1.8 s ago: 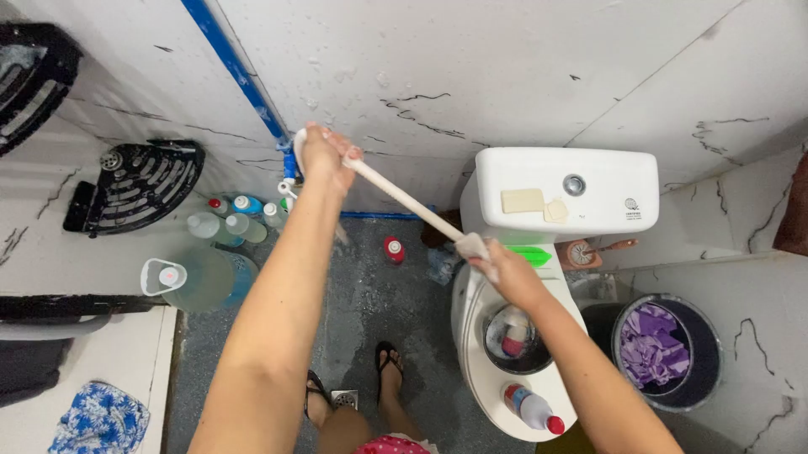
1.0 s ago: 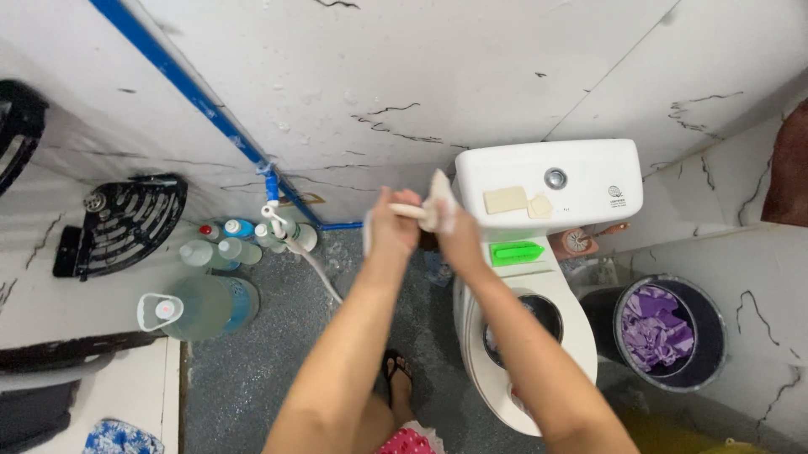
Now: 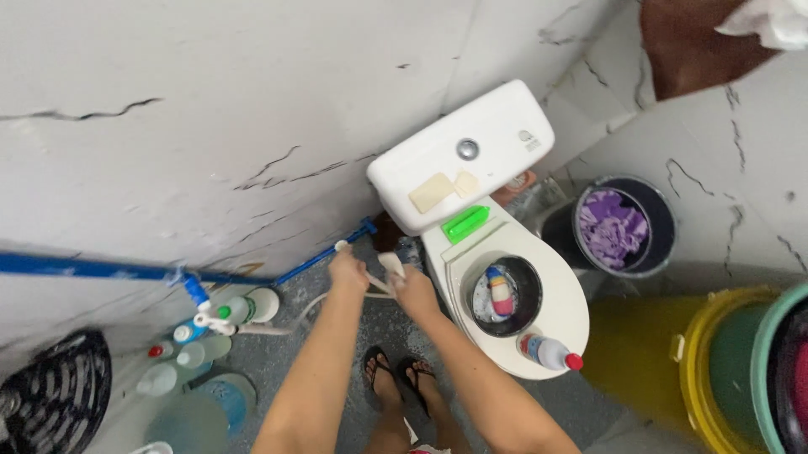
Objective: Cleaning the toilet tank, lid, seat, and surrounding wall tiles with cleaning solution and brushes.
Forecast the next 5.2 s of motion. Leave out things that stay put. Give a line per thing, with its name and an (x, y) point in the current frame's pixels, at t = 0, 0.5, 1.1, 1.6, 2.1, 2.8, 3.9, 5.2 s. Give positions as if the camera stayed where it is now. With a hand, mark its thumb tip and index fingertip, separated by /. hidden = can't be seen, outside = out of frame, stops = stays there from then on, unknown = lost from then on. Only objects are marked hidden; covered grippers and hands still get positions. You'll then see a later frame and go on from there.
white scrubbing cloth: (391, 266) (460, 265) (454, 192) (474, 227) (650, 400) outside outside (491, 302)
large rectangular soap bar: (431, 192) (439, 192) (417, 191) (436, 210) (662, 290) outside hidden hidden
small cream soap piece: (466, 184) (466, 184) (460, 192) (474, 223) (676, 374) outside hidden hidden
left hand: (347, 244)/(352, 248) (442, 209)/(440, 179) (415, 199)/(413, 187) (431, 201)/(432, 197) (656, 278)/(655, 278) outside (804, 306)/(798, 302) (470, 270)/(466, 265)
right hand: (391, 273)/(389, 279) (455, 269)/(460, 264) (461, 204)/(459, 199) (473, 229)/(479, 224) (661, 373)/(652, 368) outside outside (488, 312)/(482, 295)

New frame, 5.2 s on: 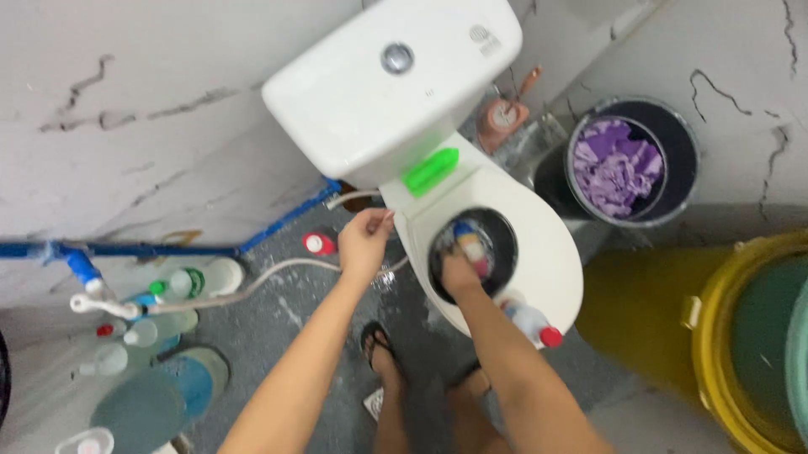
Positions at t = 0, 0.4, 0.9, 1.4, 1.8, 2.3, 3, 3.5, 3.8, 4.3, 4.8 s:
white scrubbing cloth: (449, 256) (458, 237) (419, 101) outside (326, 69) (333, 130) (375, 84) (372, 100) (368, 76) (306, 47) (313, 66)
left hand: (390, 220)/(387, 214) (332, 165)/(328, 128) (340, 157)/(340, 123) (346, 165)/(342, 126) (343, 164)/(356, 158) (314, 167)/(292, 135) (324, 174)/(309, 115) (326, 179)/(327, 115) (326, 172)/(331, 117) (332, 164)/(298, 106) (337, 154)/(262, 100)
right hand: (446, 267)/(440, 249) (463, 239)/(471, 227) (420, 92)/(409, 63) (414, 9)/outside (342, 87)/(306, 77) (334, 145)/(315, 137) (384, 90)/(381, 84) (378, 107)/(382, 106) (373, 83)/(376, 79) (299, 53)/(309, 61) (298, 60)/(304, 58)

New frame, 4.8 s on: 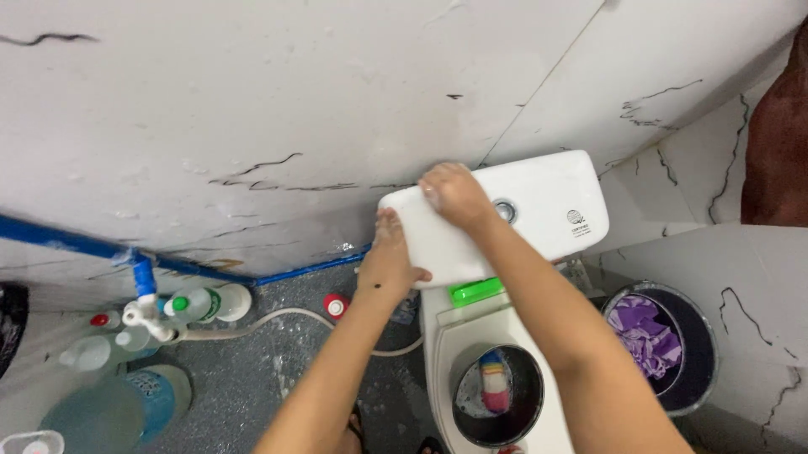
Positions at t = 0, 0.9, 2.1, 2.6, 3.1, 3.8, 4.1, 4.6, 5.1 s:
white scrubbing cloth: (433, 192) (395, 205) (544, 228) (505, 213) (501, 212) (560, 217) (578, 222) (574, 209) (555, 169)
left hand: (431, 280)/(384, 209) (425, 277)/(403, 245) (449, 294)/(438, 200) (445, 289)/(438, 201) (447, 289)/(440, 202) (448, 292)/(441, 204) (446, 298)/(438, 209) stops
right hand: (424, 184)/(427, 181) (395, 209)/(390, 183) (538, 234)/(543, 220) (511, 219)/(503, 210) (512, 220)/(499, 214) (546, 214)/(552, 203) (565, 223)/(566, 196) (560, 212)/(566, 187) (542, 157)/(549, 150)

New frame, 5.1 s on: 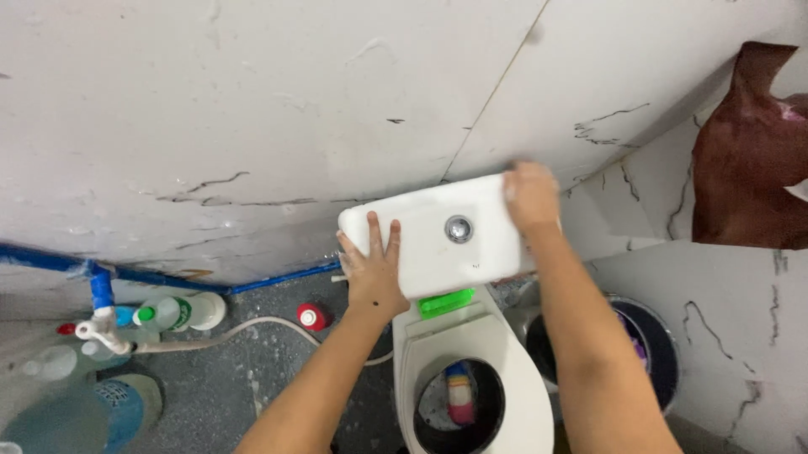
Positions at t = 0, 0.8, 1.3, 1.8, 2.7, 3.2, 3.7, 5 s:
white scrubbing cloth: (515, 184) (483, 184) (382, 255) (355, 225) (450, 297) (488, 361) outside outside
left hand: (404, 307)/(393, 221) (408, 318)/(398, 240) (332, 358)/(311, 322) (338, 354)/(318, 323) (404, 328)/(396, 287) (489, 372)/(501, 342) outside outside
right hand: (502, 173)/(510, 165) (461, 171)/(475, 184) (364, 257)/(379, 226) (349, 231)/(344, 199) (446, 296)/(445, 270) (513, 364)/(493, 348) outside outside

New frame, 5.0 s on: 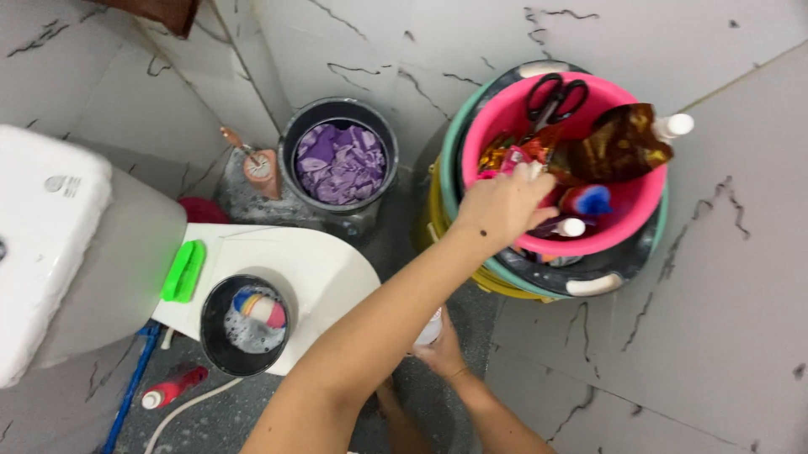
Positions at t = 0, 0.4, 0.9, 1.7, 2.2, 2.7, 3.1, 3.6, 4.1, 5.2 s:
white scrubbing cloth: (533, 172) (398, 152) (88, 353) (10, 441) (4, 452) outside outside outside outside (195, 282)
white bleach bottle with red label: (428, 327) (404, 301) (191, 215) (97, 246) (75, 240) (74, 240) (75, 239) (77, 239) (56, 236) (320, 250)
green scrub brush: (184, 271) (184, 271) (184, 271) (184, 271) (184, 271) (184, 271) (184, 271) (184, 271) (184, 271) (213, 256)
left hand: (554, 215)/(539, 188) (444, 174)/(426, 156) (98, 357)/(71, 340) (21, 448)/outside outside outside outside outside outside (217, 287)/(222, 277)
right hand: (398, 343)/(422, 298) (385, 324)/(402, 277) (179, 250)/(161, 197) (68, 285)/(69, 244) (43, 280)/(43, 231) (44, 278)/(47, 231) (47, 274)/(49, 224) (48, 273)/(50, 221) (22, 275)/(29, 228) (309, 266)/(321, 232)

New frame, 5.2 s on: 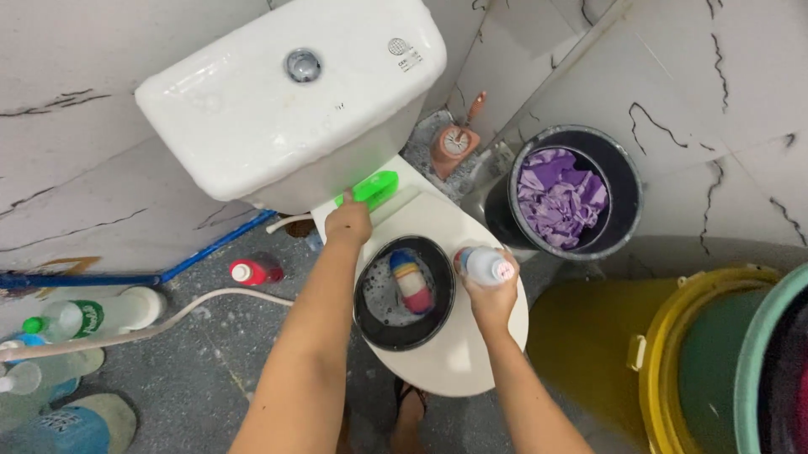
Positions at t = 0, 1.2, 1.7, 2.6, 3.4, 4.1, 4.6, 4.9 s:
white scrubbing cloth: (341, 202) hidden (170, 208) (196, 192) (189, 181) (187, 185) (191, 183) (196, 185)
white bleach bottle with red label: (482, 266) (464, 257) stops
green scrub brush: (371, 190) (202, 144) (232, 79) (349, 69) (333, 13) outside (401, 33) (377, 75)
left hand: (357, 221)/(362, 214) (223, 276)/(213, 244) (187, 186)/(107, 123) (220, 187)/(121, 78) (226, 179)/(122, 71) stops
right hand: (463, 274)/(500, 252) (182, 159)/(175, 119) (211, 113)/(188, 43) (333, 98)/(331, 26) (334, 30)/outside (346, 24)/outside (389, 62)/(368, 1) (368, 100)/(346, 32)

